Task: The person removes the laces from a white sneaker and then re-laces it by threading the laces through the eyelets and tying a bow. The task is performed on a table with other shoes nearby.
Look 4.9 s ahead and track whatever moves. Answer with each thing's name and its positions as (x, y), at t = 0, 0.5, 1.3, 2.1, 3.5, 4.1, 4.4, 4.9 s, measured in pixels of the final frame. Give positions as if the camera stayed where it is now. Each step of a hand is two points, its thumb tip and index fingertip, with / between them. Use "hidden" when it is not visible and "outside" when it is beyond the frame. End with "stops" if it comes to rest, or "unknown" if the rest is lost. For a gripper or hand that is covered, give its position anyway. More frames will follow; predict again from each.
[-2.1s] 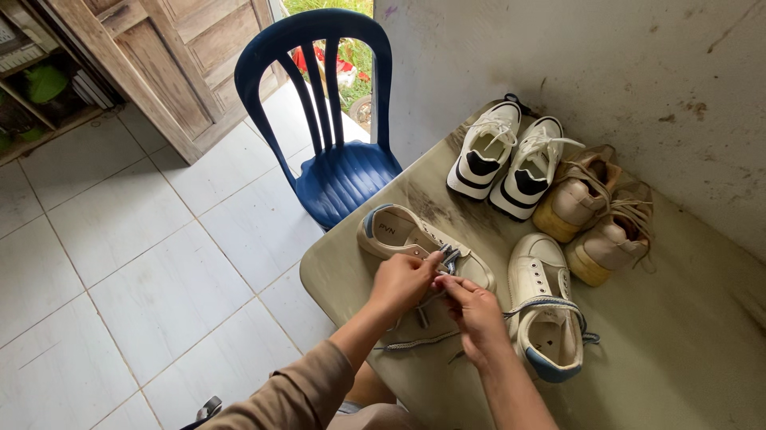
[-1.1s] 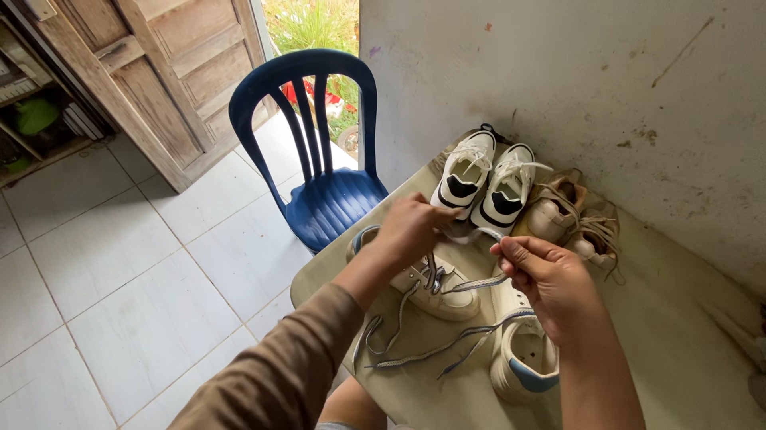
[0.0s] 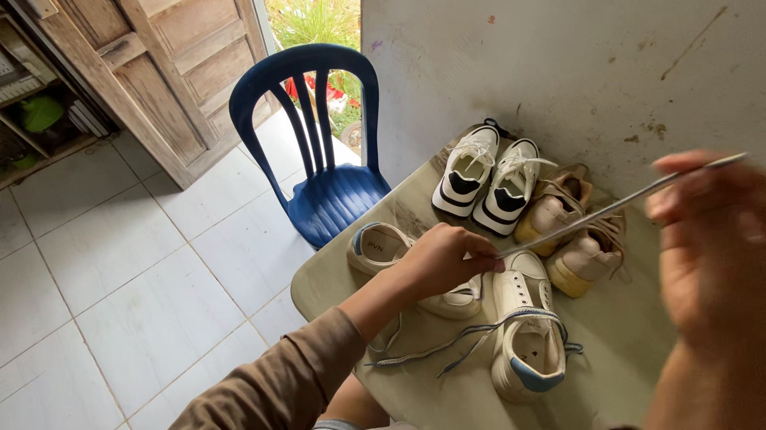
white sneaker with blue heel: (405, 258) (405, 258) (412, 261) (409, 263) (421, 287) stops
blue and white striped shoelace: (539, 241) (504, 210) (429, 277) (425, 283) (446, 279) (444, 273) (445, 276) (435, 269)
left hand: (498, 266)/(494, 257) (471, 229)/(471, 233) (417, 260)/(429, 237) (428, 249)/(422, 251) (421, 260)/(415, 262) (409, 242)/(405, 216) (422, 268)/(425, 263) (401, 237)/(402, 246)
right hand: (698, 187)/(687, 199) (755, 146)/(716, 142) (434, 274)/(433, 276) (434, 261)/(435, 270) (453, 273)/(445, 279) (453, 272)/(445, 280) (453, 276)/(449, 282) (435, 273)/(435, 285)

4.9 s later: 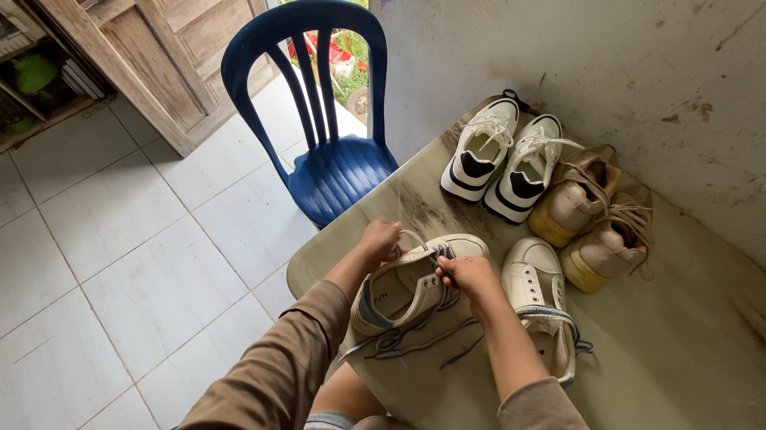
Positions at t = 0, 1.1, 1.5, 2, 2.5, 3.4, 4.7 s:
white sneaker with blue heel: (419, 284) (419, 284) (419, 284) (419, 284) (415, 280) (423, 274) (427, 266)
blue and white striped shoelace: (439, 256) (440, 258) (439, 258) (433, 249) (441, 258) (445, 259) (430, 289)
left hand: (405, 220)/(405, 230) (412, 239)/(411, 243) (416, 233)/(409, 226) (383, 229)/(389, 236) (427, 253)/(414, 249) (412, 223)/(401, 227) (413, 250)/(420, 225)
right hand: (440, 261)/(439, 273) (447, 262)/(442, 273) (449, 261)/(439, 269) (446, 261)/(439, 253) (451, 262)/(448, 255) (470, 270)/(463, 265) (439, 288)/(437, 280)

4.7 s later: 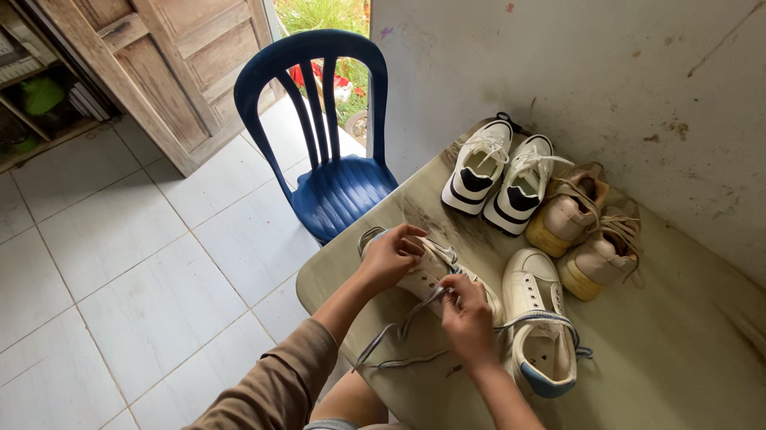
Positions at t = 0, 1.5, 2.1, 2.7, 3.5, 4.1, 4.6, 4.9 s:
blue and white striped shoelace: (436, 295) (474, 252) (460, 273) (501, 269) (443, 287) (429, 299) stops
left hand: (417, 259)/(423, 234) (469, 293)/(439, 265) (431, 304)/(416, 307) (435, 298)/(442, 290) (434, 247)/(434, 245) (441, 246)/(433, 244) (439, 249)/(436, 246) (436, 262)/(442, 254)
right hand: (444, 294)/(442, 287) (529, 200)/(511, 187) (505, 226)/(493, 218) (664, 177)/(648, 178) (451, 273)/(447, 280) (451, 260)/(451, 270) (444, 257)/(445, 266) (450, 265)/(451, 273)

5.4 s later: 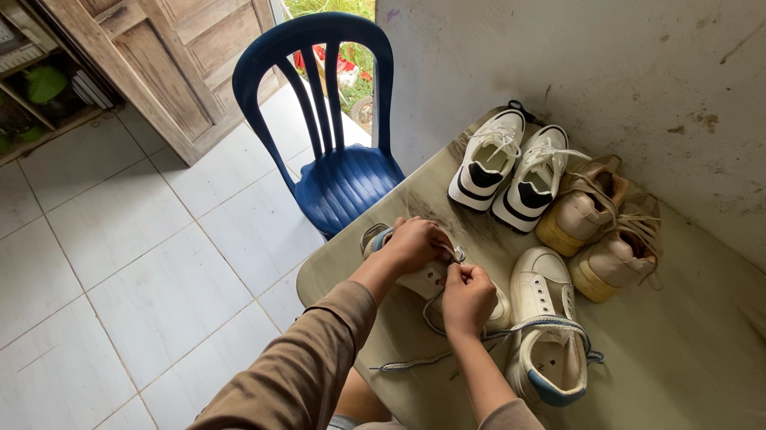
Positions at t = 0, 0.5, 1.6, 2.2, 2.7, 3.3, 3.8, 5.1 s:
blue and white striped shoelace: (434, 301) (434, 297) (457, 269) (465, 266) (461, 272) (459, 271) (462, 272) (456, 253)
left hand: (442, 256)/(448, 248) (449, 239)/(441, 253) (444, 247)/(446, 242) (449, 225)/(435, 222) (448, 228)/(435, 225) (434, 207)/(422, 204) (444, 244)/(441, 236) (448, 244)/(463, 218)
right hand: (456, 264)/(457, 272) (452, 253)/(447, 259) (464, 273)/(458, 281) (480, 287)/(477, 290) (497, 292)/(500, 275) (480, 301)/(468, 306) (491, 293)/(486, 301) (459, 260)/(451, 267)

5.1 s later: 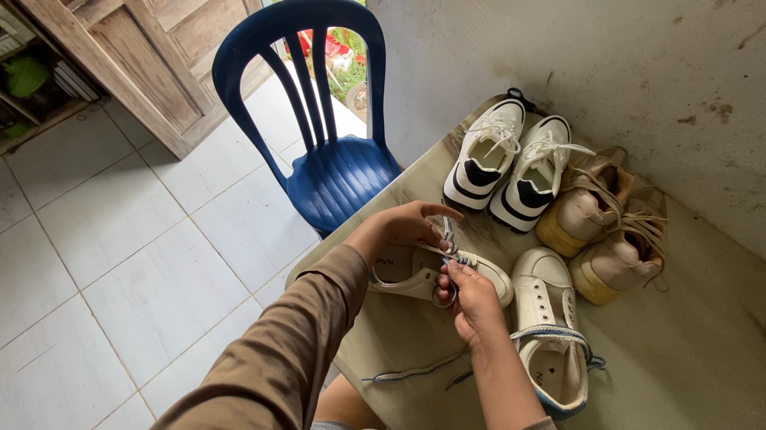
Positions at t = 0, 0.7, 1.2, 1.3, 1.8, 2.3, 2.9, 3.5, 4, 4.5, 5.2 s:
blue and white striped shoelace: (450, 256) (451, 266) (437, 258) (439, 258) (439, 264) (435, 261) (445, 264) (477, 255) (495, 262) (489, 258) (522, 314)
left hand: (441, 247)/(458, 219) (432, 244)/(441, 237) (420, 194)/(423, 198) (437, 214)/(432, 200) (428, 226)/(429, 215) (424, 229)/(412, 237) (426, 259)/(410, 246) (466, 268)/(460, 257) (486, 264)/(488, 268) (477, 270)/(470, 269) (550, 282)/(543, 276)
right hand: (453, 263)/(445, 270) (459, 273)/(449, 261) (446, 292)/(446, 280) (449, 293)/(446, 282) (452, 296)/(446, 282) (440, 268)/(442, 264) (496, 227)/(495, 214) (546, 216)/(565, 209) (578, 218)/(605, 212) (578, 216)/(583, 206) (562, 241)/(571, 251)

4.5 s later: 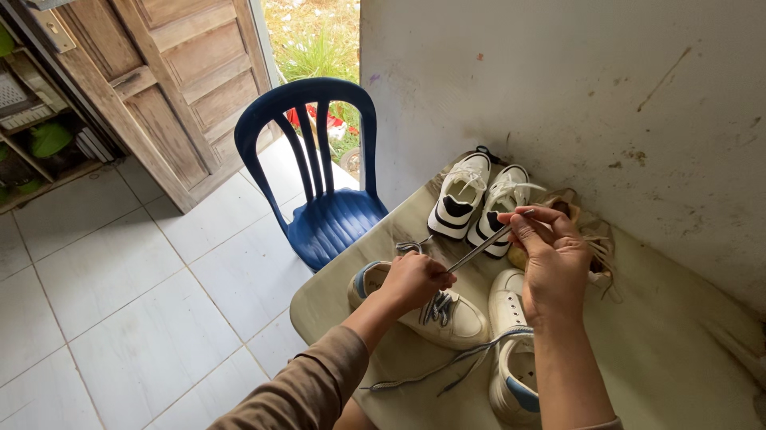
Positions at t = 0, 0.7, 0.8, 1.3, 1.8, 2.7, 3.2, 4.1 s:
blue and white striped shoelace: (462, 262) (487, 297) (481, 303) (447, 307) (439, 305) (425, 297) stops
left hand: (455, 279)/(450, 280) (506, 273)/(502, 271) (500, 274)/(498, 271) (423, 312)/(419, 297) (411, 316)/(416, 302) (411, 307)/(415, 297) (411, 307)/(413, 292) (406, 306)/(410, 285)
right hand: (517, 218)/(519, 211) (507, 236)/(514, 243) (505, 238)/(512, 245) (506, 254)/(504, 252) (457, 301)/(450, 296) (432, 300)/(419, 294) stops

